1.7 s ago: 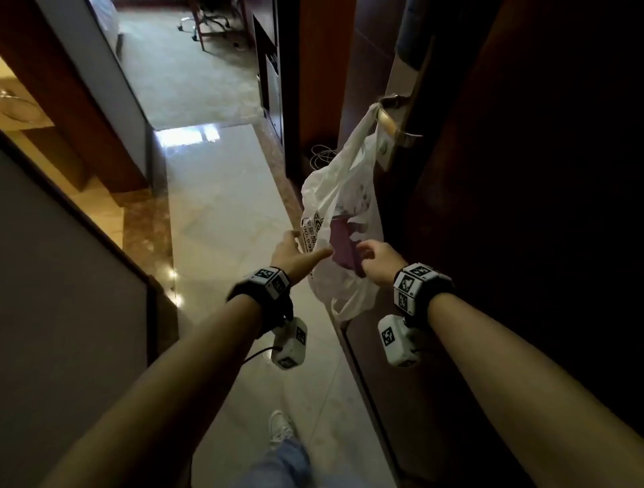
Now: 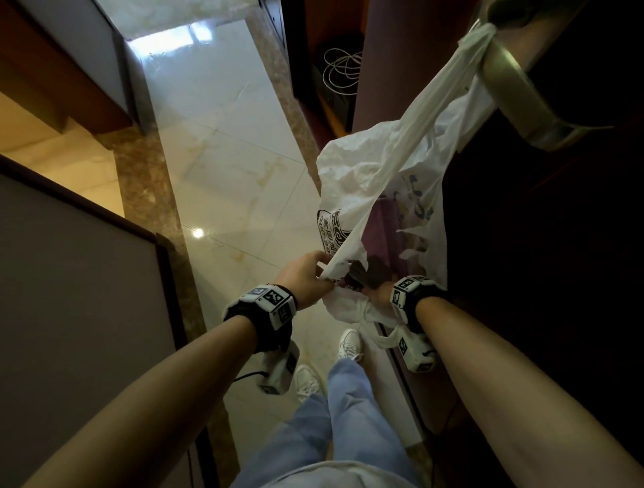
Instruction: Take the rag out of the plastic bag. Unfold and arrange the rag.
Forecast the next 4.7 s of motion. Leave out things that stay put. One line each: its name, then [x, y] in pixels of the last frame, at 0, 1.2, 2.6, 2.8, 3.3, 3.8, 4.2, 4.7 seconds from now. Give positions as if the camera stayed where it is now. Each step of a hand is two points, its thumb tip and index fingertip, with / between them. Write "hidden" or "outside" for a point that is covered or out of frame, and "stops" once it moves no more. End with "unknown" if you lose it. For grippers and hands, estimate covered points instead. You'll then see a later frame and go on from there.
gray rag: [370, 272] [365, 307] outside outside outside outside outside outside
white plastic bag: [387, 201] [378, 239] [377, 285] stops
left hand: [333, 283]/[334, 267] [335, 335]/[317, 295] outside outside outside outside outside outside
right hand: [367, 289]/[378, 283] [361, 298]/[360, 286] outside outside outside outside outside outside

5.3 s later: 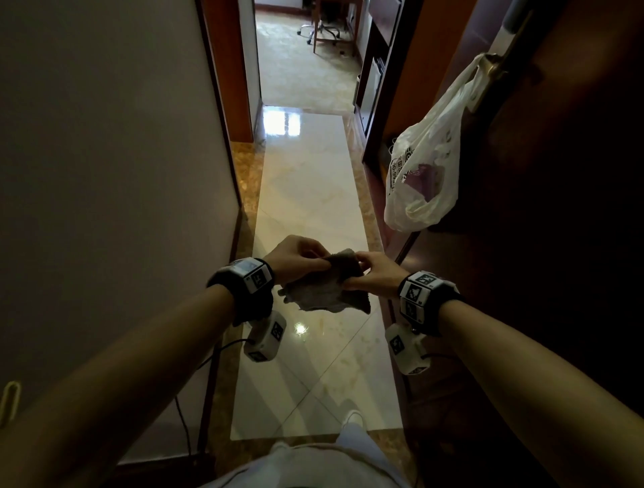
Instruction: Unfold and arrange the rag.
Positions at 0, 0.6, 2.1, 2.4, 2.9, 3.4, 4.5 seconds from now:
gray rag: [328, 285] [328, 309] [328, 265] [328, 268] [331, 290] [348, 313] [322, 366]
left hand: [328, 264]/[331, 260] [329, 295]/[327, 288] [327, 239]/[330, 225] [324, 242]/[328, 228] [318, 268]/[305, 263] [328, 305]/[326, 294] [309, 346]/[309, 349]
right hand: [344, 284]/[341, 265] [358, 283]/[349, 287] [346, 243]/[341, 249] [349, 245]/[341, 249] [357, 277]/[366, 264] [371, 310]/[364, 297] [344, 358]/[339, 354]

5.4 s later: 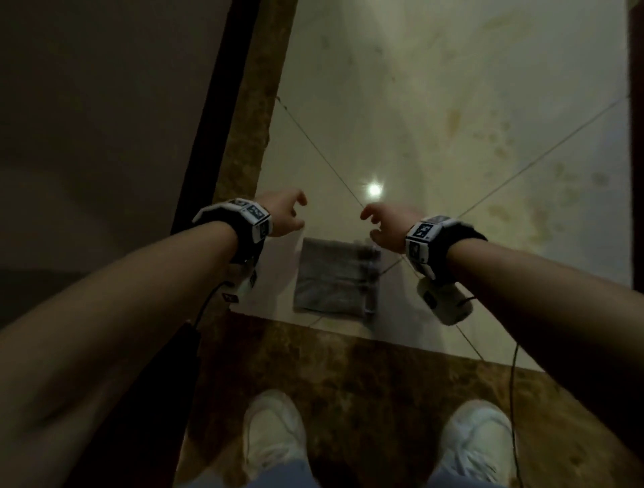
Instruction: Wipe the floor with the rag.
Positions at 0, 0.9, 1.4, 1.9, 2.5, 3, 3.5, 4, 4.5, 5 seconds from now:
gray rag: [337, 279] [336, 287] [339, 318] [291, 252] [277, 287] [291, 287] [377, 281] [387, 309] [466, 286] [509, 314]
left hand: [307, 221]/[305, 202] [306, 226]/[302, 217] [306, 228]/[302, 217] [246, 237]/[242, 233] [258, 233]/[256, 228] [267, 238]/[266, 232] [364, 230]/[366, 220] [389, 228]/[392, 216] [414, 250]/[423, 234] [429, 272]/[438, 257]
right hand: [372, 234]/[362, 216] [352, 320]/[326, 290] [359, 347]/[319, 329] [285, 281]/[265, 254] [284, 310]/[260, 291] [301, 320]/[272, 302] [382, 305]/[359, 279] [396, 354]/[364, 320] [448, 322]/[438, 283] [494, 344]/[489, 305]

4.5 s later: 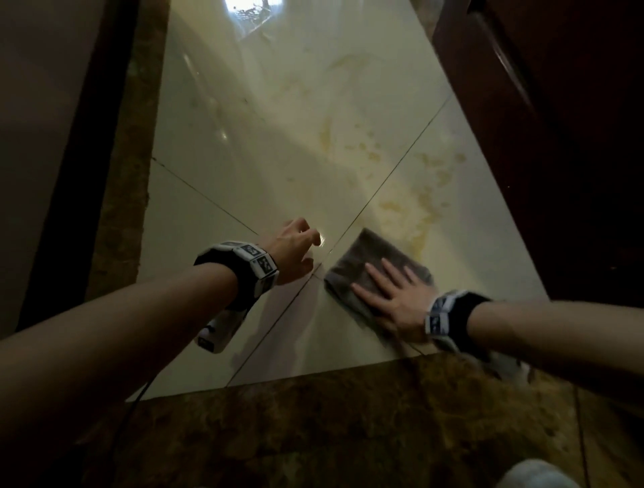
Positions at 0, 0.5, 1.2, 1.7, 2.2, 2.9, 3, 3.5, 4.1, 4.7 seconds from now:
gray rag: [377, 280] [424, 293] [433, 306] [393, 317] [357, 327] [352, 273] [339, 289] [349, 235] [363, 231] [437, 247]
left hand: [313, 259]/[319, 241] [336, 277]/[342, 259] [362, 276]/[369, 255] [363, 280]/[370, 261] [381, 242]/[383, 230] [336, 206]/[337, 197] [346, 205]/[348, 196] [364, 170]/[368, 163] [354, 178]/[359, 174] [365, 194]/[371, 189]
right hand: [375, 325]/[353, 287] [423, 330]/[405, 292] [438, 353]/[414, 303] [394, 379]/[365, 325] [377, 374]/[340, 354] [354, 322]/[327, 285] [350, 338]/[317, 306] [332, 269]/[322, 238] [358, 259]/[346, 233] [434, 281]/[421, 246]

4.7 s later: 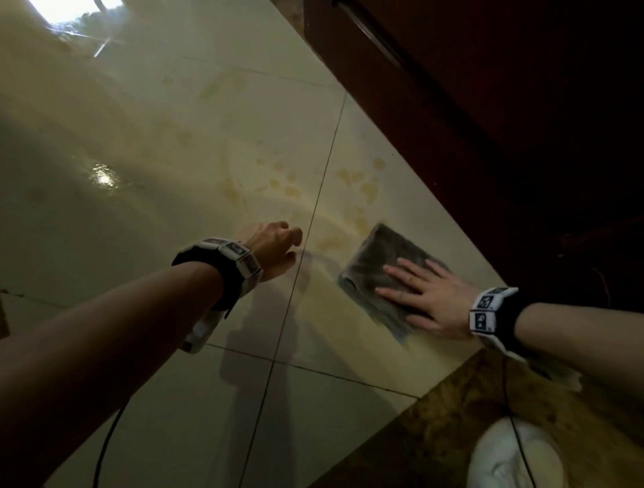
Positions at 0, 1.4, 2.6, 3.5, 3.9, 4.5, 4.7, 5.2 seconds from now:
gray rag: [392, 279] [344, 267] [385, 197] [381, 184] [290, 278] [333, 198] [246, 264] [245, 225]
left hand: [298, 248]/[302, 236] [296, 234]/[298, 224] [303, 216]/[306, 205] [304, 207]/[296, 196] [293, 205]/[283, 193] [227, 217]/[221, 206] [206, 223]/[199, 214] [159, 244]/[155, 234]
right hand: [403, 318]/[377, 283] [325, 318]/[309, 275] [376, 218]/[367, 192] [360, 207]/[363, 177] [288, 319]/[265, 289] [307, 226]/[309, 191] [229, 318]/[212, 276] [243, 260]/[232, 225]

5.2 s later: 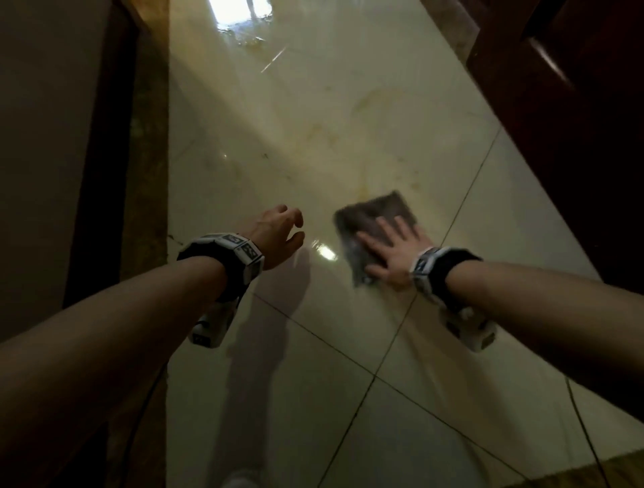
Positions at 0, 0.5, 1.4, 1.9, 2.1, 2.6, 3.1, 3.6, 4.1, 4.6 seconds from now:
gray rag: [375, 235] [283, 331] [263, 324] [332, 314] [335, 304] [393, 232] [464, 190] [381, 224] [484, 176] [486, 179]
left hand: [304, 233]/[300, 223] [286, 237]/[283, 226] [193, 275]/[191, 265] [318, 198]/[315, 189] [327, 212]/[325, 203] [337, 165]/[326, 158] [391, 169]/[380, 165] [363, 180]/[345, 181] [363, 183]/[341, 187] [373, 169]/[355, 174]
right hand: [365, 267]/[361, 231] [298, 380]/[262, 351] [279, 345]/[249, 333] [360, 348]/[316, 328] [360, 324]/[325, 306] [398, 266]/[377, 241] [455, 208]/[448, 182] [369, 268]/[350, 232] [456, 198]/[462, 169] [468, 204]/[467, 174]

